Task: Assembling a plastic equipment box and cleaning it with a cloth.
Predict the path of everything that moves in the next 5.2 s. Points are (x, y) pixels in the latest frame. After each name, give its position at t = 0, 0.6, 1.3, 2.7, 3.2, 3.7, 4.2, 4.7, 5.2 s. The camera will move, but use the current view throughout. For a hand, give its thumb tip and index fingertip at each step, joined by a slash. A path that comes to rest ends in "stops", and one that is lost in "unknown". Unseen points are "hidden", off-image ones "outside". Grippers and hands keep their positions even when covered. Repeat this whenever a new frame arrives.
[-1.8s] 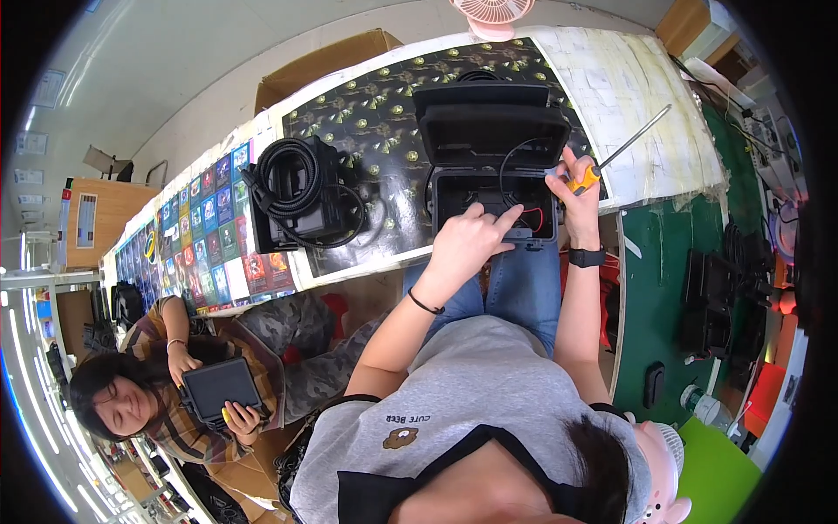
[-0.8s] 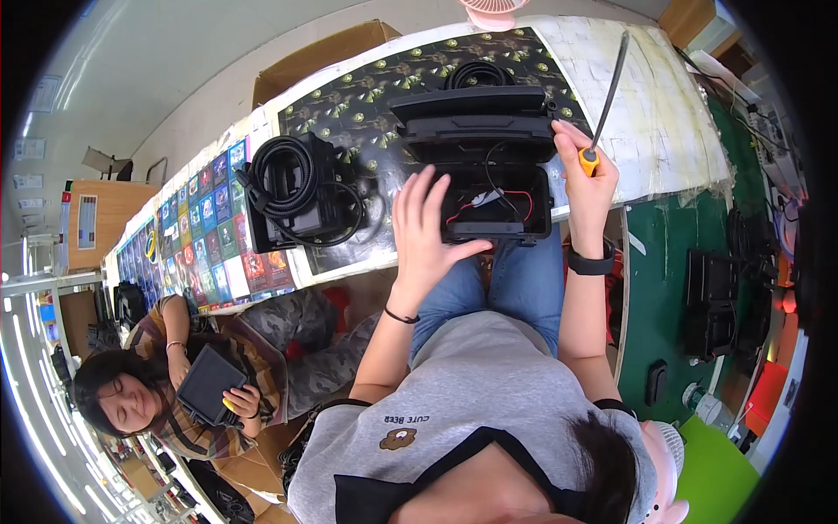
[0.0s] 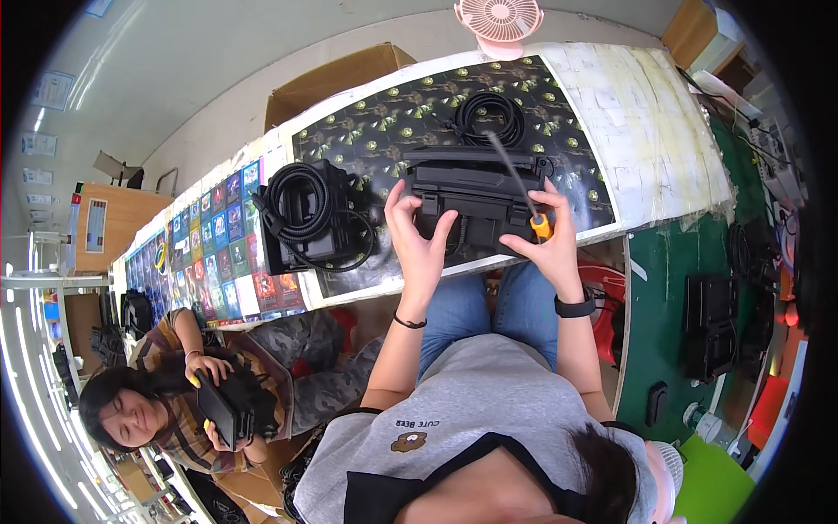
black equipment box with panel lid: (474, 199) (469, 201) (467, 198) (458, 192) (450, 188) (450, 186) (440, 183) (436, 193) (425, 194)
yellow-handled screwdriver: (528, 199) (533, 172) (549, 181) (533, 163) (548, 221) (588, 382) hidden hidden hidden
left hand: (451, 216)/(419, 199) (445, 216)/(416, 188) (462, 248)/(417, 203) (407, 202)/(389, 171) (395, 197)/(381, 170) (386, 202)/(368, 171) (376, 211)/(344, 181) (365, 227)/(335, 202) (356, 231)/(322, 208)
right hand: (505, 235)/(532, 192) (507, 221)/(526, 171) (513, 217)/(529, 189) (500, 202)/(521, 168) (522, 253)/(546, 220) (574, 390)/(587, 376) (530, 350)/(535, 346) (528, 305)/(533, 301) (528, 305)/(535, 300)

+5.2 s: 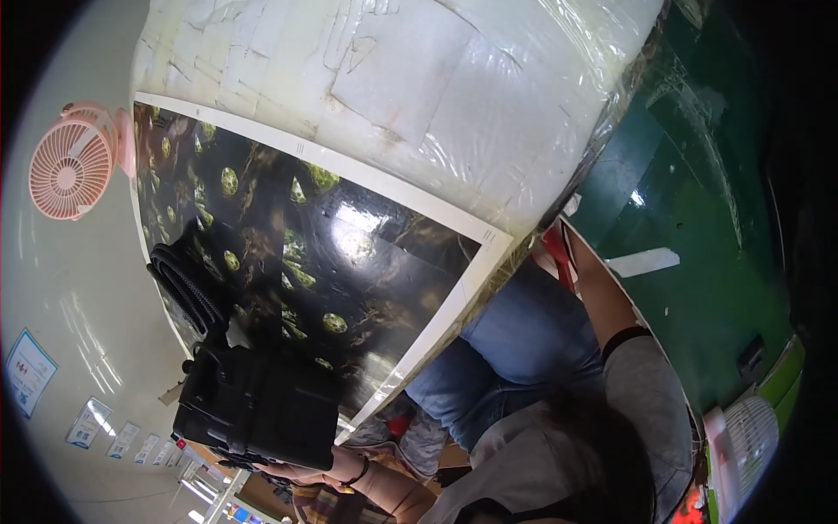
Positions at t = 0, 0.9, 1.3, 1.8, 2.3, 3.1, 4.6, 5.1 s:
yellow-handled screwdriver: hidden (575, 245) (577, 269) (587, 286) (631, 288) hidden hidden hidden
white cloth: (526, 198) (526, 198) (526, 198) (522, 208) (520, 264) (520, 385) (447, 273) (498, 325)
left hand: (273, 442)/(243, 454) (533, 381)/(541, 371) (538, 250)/(533, 239) (532, 220)/(528, 209) (529, 243)/(542, 240) (429, 235)/(469, 232) (447, 214)/(460, 214) (453, 223)/(464, 228)
right hand: (538, 198)/(541, 183) (575, 255)/(568, 234) (583, 283)/(577, 260) (605, 296)/(599, 280) (632, 311)/(632, 306) unknown

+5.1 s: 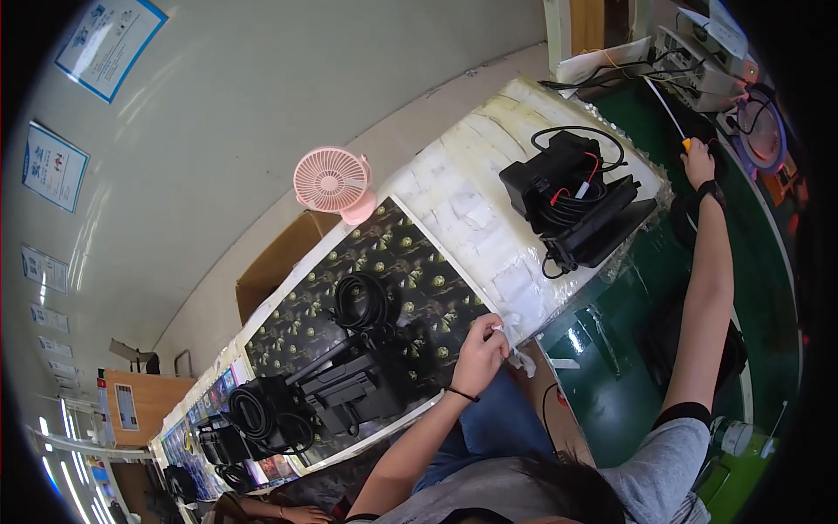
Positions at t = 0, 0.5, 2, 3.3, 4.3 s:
black equipment box with panel lid: (354, 380) (354, 380) (354, 380) (370, 350) (380, 354)
yellow-handled screwdriver: (680, 131) (686, 137) (636, 302) (336, 390) (353, 358)
white cloth: (515, 346) (503, 327) (441, 429) (380, 379) (389, 415)
black plastic equipment box: (694, 138) (692, 215) hidden (673, 253) (673, 253)
left hand: (495, 344)/(500, 345) (496, 336)/(501, 338) (436, 432)/(440, 446) (345, 389)/(322, 370) (353, 391)/(330, 371)
right hand: (686, 154)/(691, 138) (689, 172)/(698, 152) (570, 370)/(589, 338) (363, 391)/(348, 383) (380, 382)/(369, 374)

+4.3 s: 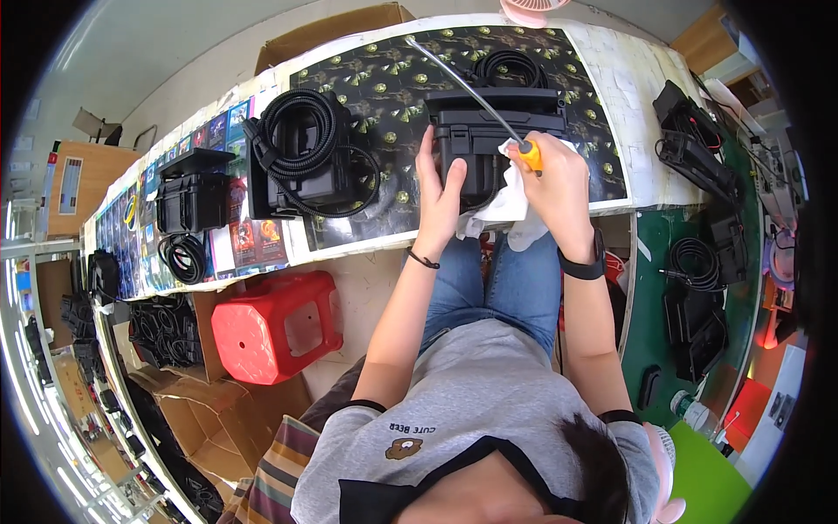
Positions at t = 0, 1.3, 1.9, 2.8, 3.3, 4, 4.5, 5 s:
black equipment box with panel lid: (495, 141) (469, 130) (494, 133) stops
yellow-handled screwdriver: (498, 121) (444, 126) (601, 152) (631, 220) stops
white cloth: (508, 203) (542, 157) (541, 205) (488, 192) (459, 189) (463, 198) (498, 197) (517, 187)
clear plastic bottle with nozzle: (699, 417) (699, 417) (699, 417) (699, 417) (709, 421) (708, 426) (724, 261) (646, 198)
left hand: (459, 160)/(426, 129) (427, 155)/(405, 133) (504, 178)/(516, 168) (467, 161)/(446, 142) (432, 137)/(457, 135) (438, 162)/(461, 151) (480, 159)/(469, 140) (489, 156)/(480, 139)
right hand: (525, 160)/(524, 143) (488, 152)/(489, 141) (568, 188)/(580, 205) (728, 355)/(730, 372) (700, 396)/(693, 425) (704, 392)/(699, 432) (700, 273)/(735, 261) (645, 217)/(652, 172)

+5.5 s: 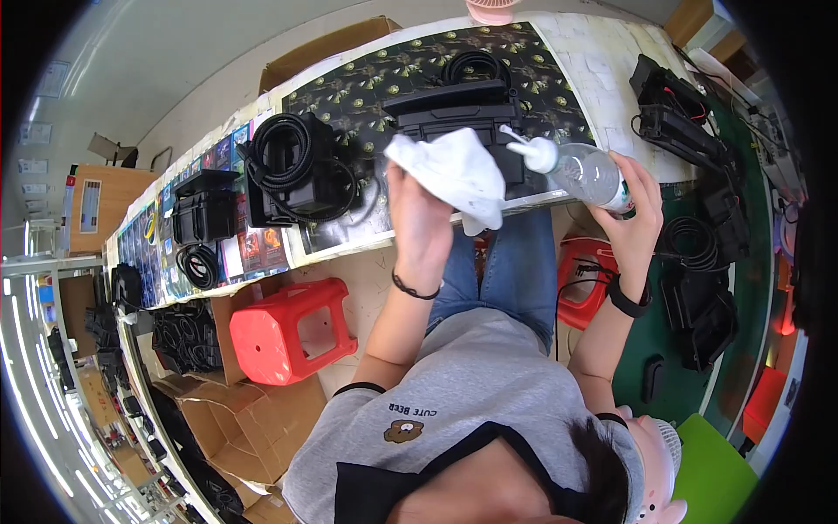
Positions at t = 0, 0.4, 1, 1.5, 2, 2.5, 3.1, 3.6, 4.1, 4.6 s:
black equipment box with panel lid: (454, 131) (454, 131) (454, 131) (454, 131) (454, 131) (454, 131) (465, 140) stops
white cloth: (454, 173) (454, 159) (456, 144) (438, 160) (439, 161) (394, 171) (445, 153) (458, 156) (452, 159) (467, 161)
clear plastic bottle with nozzle: (587, 174) (680, 214) (728, 317) (710, 443) (695, 423) (702, 415) stops
left hand: (411, 156)/(403, 140) (423, 146)/(423, 129) (440, 137)/(444, 125) (429, 134)/(434, 123) (422, 141)/(431, 127) (354, 137)/(334, 130) (406, 139)/(398, 111) (432, 153)/(419, 123) stops
right hand: (598, 202)/(615, 155) (649, 223)/(682, 204) (730, 309)/(740, 313) (720, 417)/(703, 453) (701, 396)/(687, 433) (726, 378)/(729, 400) (444, 168)/(439, 135) (454, 176)/(450, 144) (459, 165)/(460, 144) (474, 165)/(475, 145)

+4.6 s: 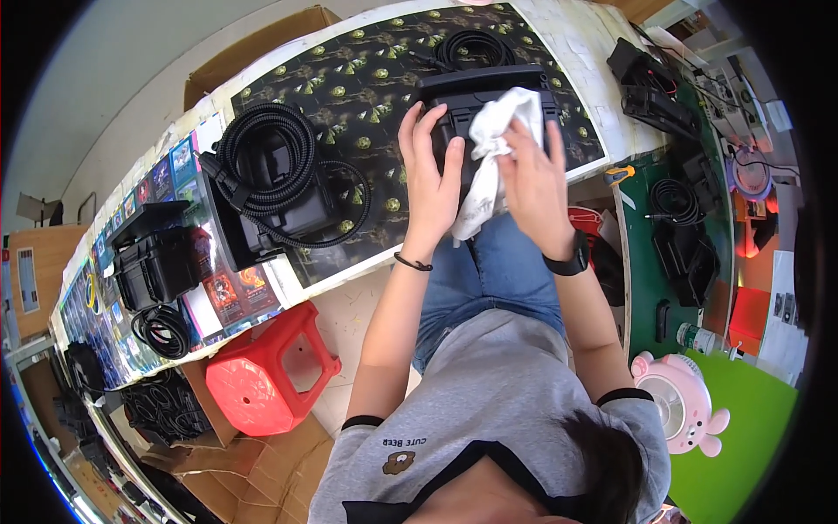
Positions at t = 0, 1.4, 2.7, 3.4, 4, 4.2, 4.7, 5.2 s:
black equipment box with panel lid: (484, 128) (475, 143) (454, 134) (443, 126) (445, 124) (444, 123) (446, 129) (475, 159)
white cloth: (495, 151) (555, 166) (450, 183) (725, 286) (732, 331) (705, 323) hidden hidden
left hand: (460, 140)/(441, 108) (448, 160)/(431, 125) (414, 149)/(398, 119) (407, 141)/(389, 110) (410, 140)/(390, 107) (408, 140)/(388, 107) (412, 149)/(373, 121) (449, 217)/(396, 159)
right hand: (502, 154)/(504, 133) (590, 155)/(576, 142) (491, 202)/(492, 185) (737, 305)/(734, 317) (740, 316)/(743, 323) (733, 315)/(739, 322) (706, 200)/(710, 202) (567, 95)/(543, 84)

